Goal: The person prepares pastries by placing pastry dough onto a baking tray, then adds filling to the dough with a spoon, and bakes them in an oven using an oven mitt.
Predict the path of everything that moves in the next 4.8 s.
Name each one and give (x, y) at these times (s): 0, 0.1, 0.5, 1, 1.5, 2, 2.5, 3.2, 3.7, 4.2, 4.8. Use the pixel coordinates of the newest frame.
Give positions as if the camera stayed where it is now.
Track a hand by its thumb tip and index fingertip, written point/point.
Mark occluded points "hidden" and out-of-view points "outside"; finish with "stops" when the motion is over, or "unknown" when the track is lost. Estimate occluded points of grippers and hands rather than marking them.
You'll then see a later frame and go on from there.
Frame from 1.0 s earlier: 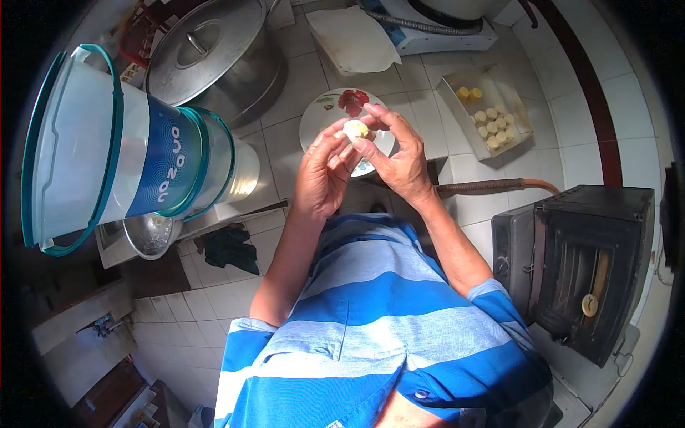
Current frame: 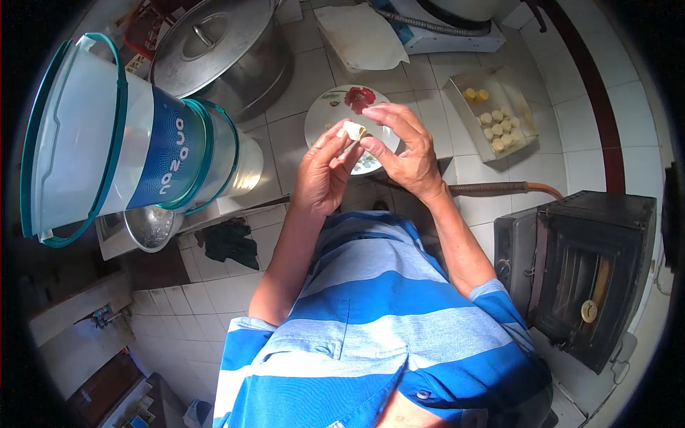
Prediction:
left hand: (340, 132)/(347, 121) (337, 132)/(344, 120) (336, 129)/(347, 121) (353, 126)/(360, 120) (336, 129)/(346, 118) (329, 132)/(337, 121) (331, 139)/(342, 128) (327, 135)/(345, 125) (339, 137)/(341, 121) (331, 136)/(335, 120) (337, 138)/(344, 130)
right hand: (365, 141)/(367, 113) (366, 142)/(365, 118) (369, 145)/(364, 127) (368, 132)/(368, 120) (370, 145)/(357, 129) (348, 141)/(351, 125) (352, 147)/(353, 131) (358, 145)/(362, 122) (351, 149)/(356, 115) (344, 156)/(348, 116) (349, 152)/(354, 115)

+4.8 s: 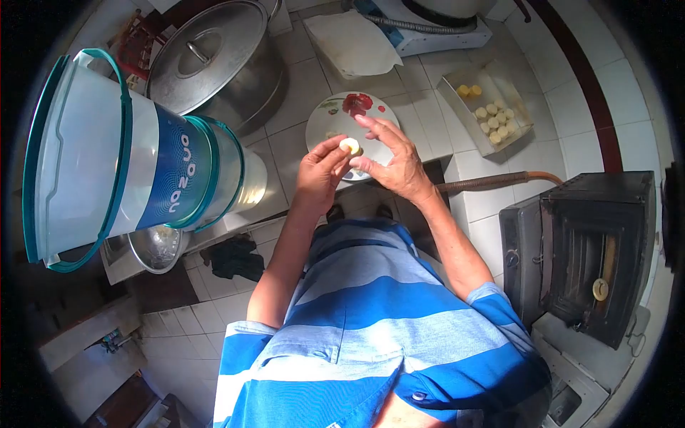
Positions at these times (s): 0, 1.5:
right hand: (355, 158)/(357, 121) (354, 130)/(353, 131)

